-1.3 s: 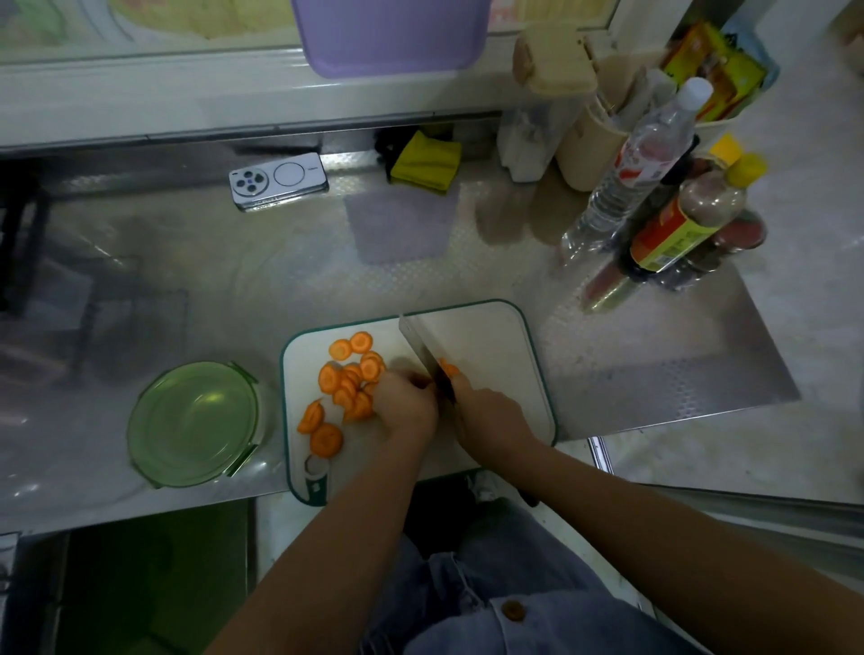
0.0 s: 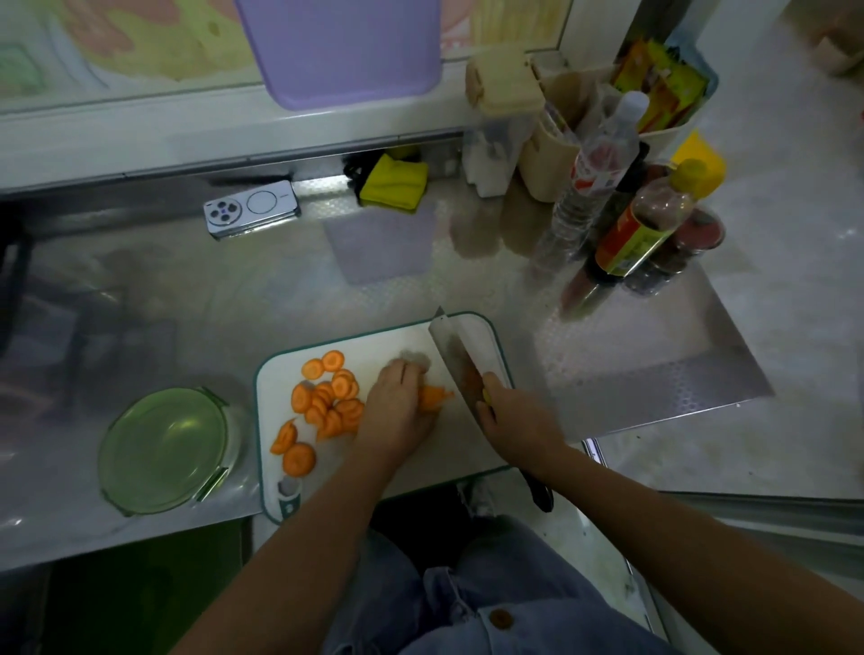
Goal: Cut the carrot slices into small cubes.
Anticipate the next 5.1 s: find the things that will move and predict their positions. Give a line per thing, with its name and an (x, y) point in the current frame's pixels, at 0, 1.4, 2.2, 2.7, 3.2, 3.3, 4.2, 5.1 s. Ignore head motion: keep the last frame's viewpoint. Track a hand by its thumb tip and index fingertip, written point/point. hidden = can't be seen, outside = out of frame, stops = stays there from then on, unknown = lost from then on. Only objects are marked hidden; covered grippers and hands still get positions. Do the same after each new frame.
cleaver with black handle: (464, 371) (441, 372) (431, 374) (436, 365) (428, 370) (427, 367) (422, 373) (418, 376)
left hand: (434, 412)/(425, 374) (420, 415)/(421, 408) (423, 408)/(423, 407) (423, 414)/(417, 393) (417, 408)/(420, 400) (420, 408)/(420, 400) (421, 407)/(419, 404) (418, 401)/(415, 401)
right hand: (478, 397)/(483, 388) (459, 406)/(461, 386) (452, 408)/(451, 383) (450, 395)/(455, 380) (447, 406)/(450, 382) (445, 400)/(447, 381) (443, 409)/(443, 386) (438, 409)/(437, 378)

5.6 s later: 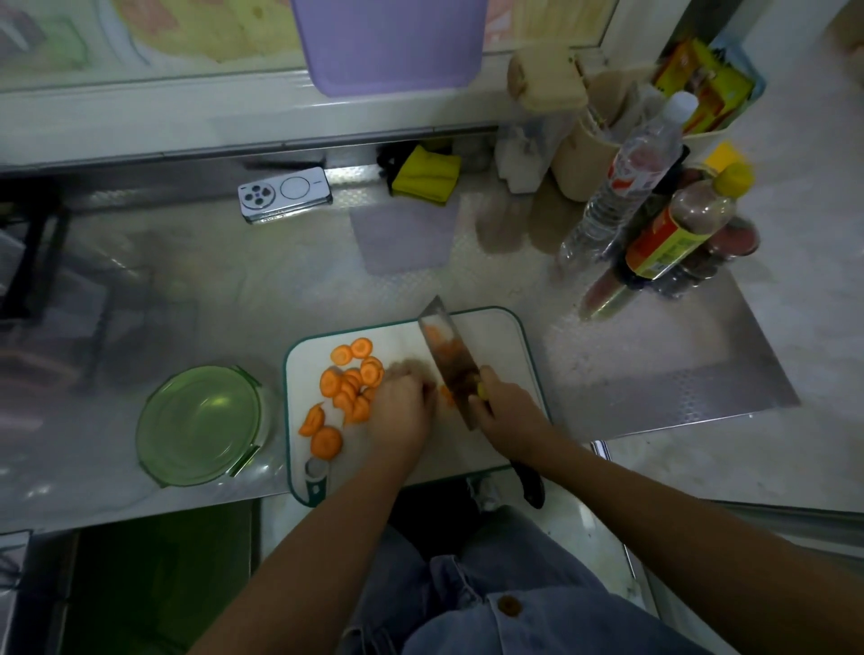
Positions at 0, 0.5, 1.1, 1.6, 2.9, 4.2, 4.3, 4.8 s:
cleaver with black handle: (455, 367) (476, 355) (452, 378) (451, 377) (454, 368) (465, 379) (465, 375) (458, 378)
bunch of chopped carrot pieces: (447, 393) (467, 378) (490, 360) stops
small stack of carrot slices: hidden hidden hidden (327, 377) (375, 368) (447, 395) stops
left hand: (430, 387)/(430, 386) (403, 415)/(394, 376) (330, 390)/(330, 367) (334, 400)/(343, 366) (391, 371)/(384, 364) (440, 396)/(432, 392) stops
right hand: (471, 392)/(474, 368) (485, 378)/(485, 356) (459, 396)/(470, 381) (455, 393)/(466, 382) (464, 390)/(470, 376) (483, 413)/(483, 379) (483, 406)/(483, 372) (480, 411)/(477, 386)

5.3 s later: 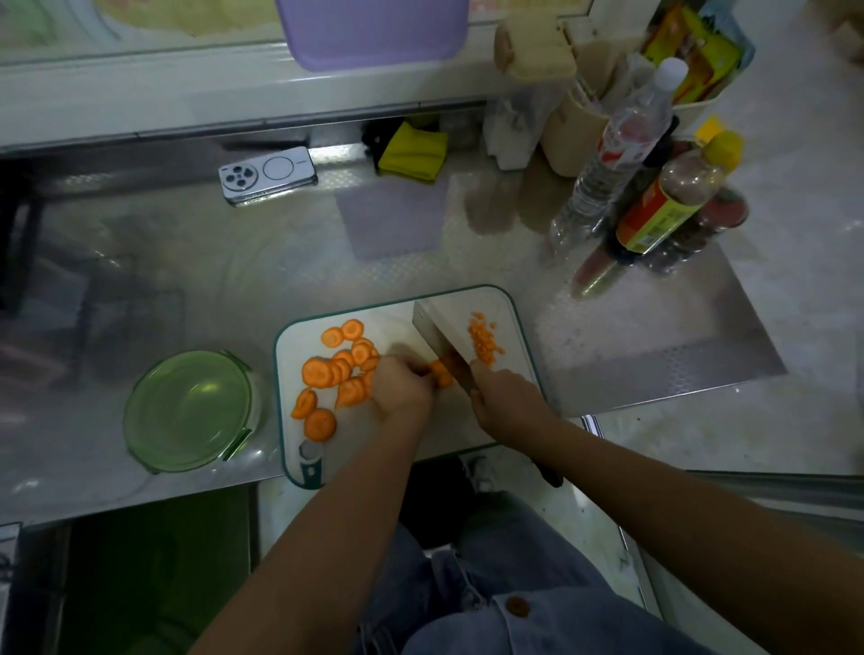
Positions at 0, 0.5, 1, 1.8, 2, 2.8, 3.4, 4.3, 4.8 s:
cleaver with black handle: (448, 355) (451, 356) (442, 347) (435, 348) (440, 343) (436, 337) (431, 353) (491, 338) (466, 335)
left hand: (432, 373)/(428, 368) (432, 373)/(428, 368) (431, 371)/(427, 371) (430, 370)/(425, 368) (432, 370)/(426, 370) (430, 369)/(423, 368) (430, 371)/(425, 374) (440, 370)/(456, 345) (441, 372)/(439, 353)
right hand: (473, 385)/(471, 365) (473, 390)/(473, 366) (463, 381)/(465, 367) (460, 383)/(456, 363) (463, 373)/(464, 361) (455, 370)/(458, 357) (454, 385)/(448, 349) (501, 362)/(505, 361) (479, 368)/(482, 324)

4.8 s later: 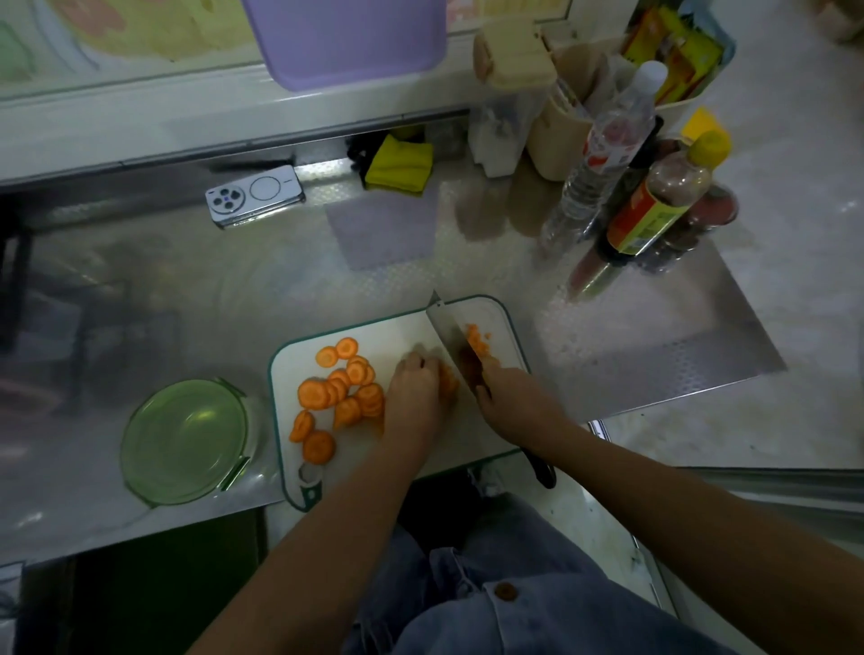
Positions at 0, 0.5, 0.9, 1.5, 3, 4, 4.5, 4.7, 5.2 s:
cleaver with black handle: (460, 348) (448, 352) (442, 342) (514, 336) (450, 350) (438, 346) stops
small stack of carrot slices: (447, 381) (445, 381) (443, 382) (476, 358) (445, 378) (441, 383) stops
left hand: (438, 387)/(435, 367) (434, 386)/(437, 380) (440, 385)/(437, 383) (455, 351)/(449, 348) (439, 386)/(434, 379) (446, 381)/(442, 378) (428, 386)/(428, 382) stops
right hand: (476, 382)/(477, 337) (470, 382)/(465, 340) (466, 379)/(464, 336) (512, 350)/(516, 332) (469, 385)/(470, 337) (461, 385)/(457, 355) (459, 375)/(457, 347) (457, 386)/(456, 362) (458, 380)/(456, 348)

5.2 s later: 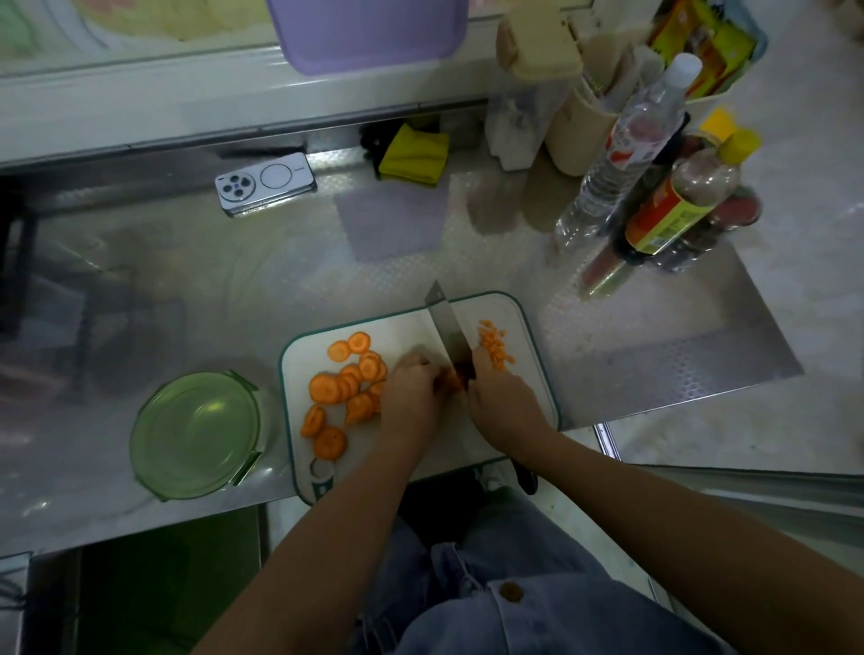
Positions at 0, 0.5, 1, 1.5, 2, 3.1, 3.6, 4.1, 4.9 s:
cleaver with black handle: (454, 342) (448, 348) (444, 347) (438, 350) (438, 349) (449, 369) (451, 358) (451, 361) (462, 358)
small stack of carrot slices: hidden hidden hidden hidden hidden hidden (368, 370) (369, 368) (404, 369)
left hand: (445, 382)/(446, 376) (439, 384)/(443, 380) (433, 376)/(440, 373) (431, 371)/(432, 373) (430, 383)/(428, 385) (402, 402)/(397, 397) (342, 404)/(339, 381) (391, 398)/(374, 377) (405, 363)/(400, 370)
right hand: (472, 378)/(471, 346) (467, 385)/(465, 362) (465, 383)/(464, 356) (461, 389)/(459, 349) (455, 386)/(456, 360) (461, 396)/(468, 356) (449, 383)/(456, 352) (444, 386)/(460, 365) (465, 376)/(469, 361)

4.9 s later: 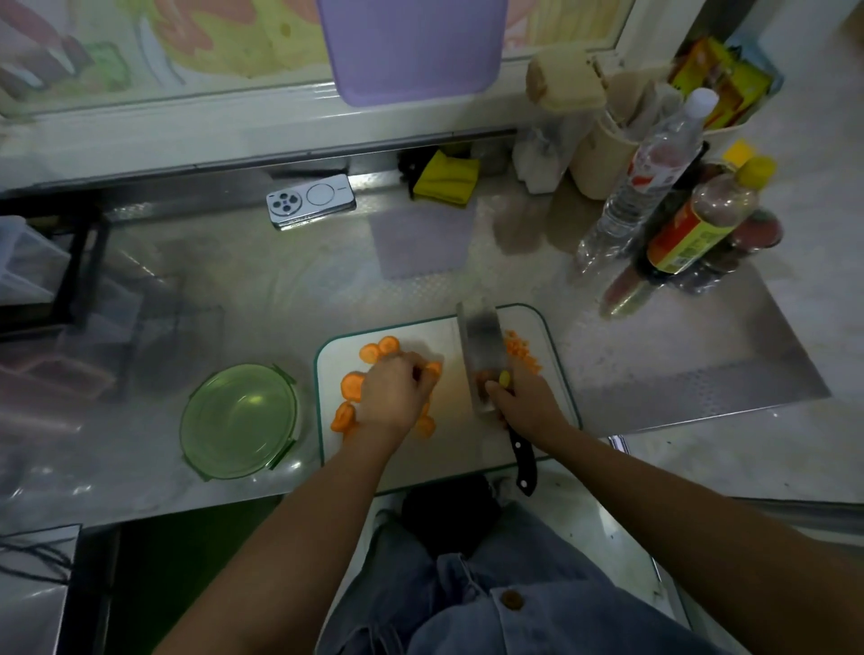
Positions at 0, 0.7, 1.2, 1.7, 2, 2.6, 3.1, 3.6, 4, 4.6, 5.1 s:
cleaver with black handle: (486, 365) (494, 365) (496, 369) (559, 344) (557, 346) (557, 348) (486, 334) (482, 363) (469, 363) (457, 347) (500, 362)
small stack of carrot slices: (431, 370) (473, 384) (477, 380) hidden hidden hidden hidden hidden hidden hidden (476, 380)
left hand: (432, 365)/(426, 372) (473, 384)/(455, 384) (472, 378)/(469, 369) (525, 371)/(527, 353) (511, 379)/(512, 349) (511, 360)/(503, 349) (478, 340)/(488, 355) (463, 345)/(475, 369) (454, 348)/(468, 372) (445, 345)/(463, 362) (478, 386)/(468, 360)
right hand: (488, 382)/(492, 368) (513, 394)/(509, 359) (512, 398)/(507, 366) (561, 361)/(555, 357) (561, 362)/(556, 360) (557, 363)/(555, 363) (509, 387)/(506, 359) (529, 375)/(518, 345) (504, 380)/(496, 344) (483, 402)/(478, 354) (522, 392)/(523, 388)

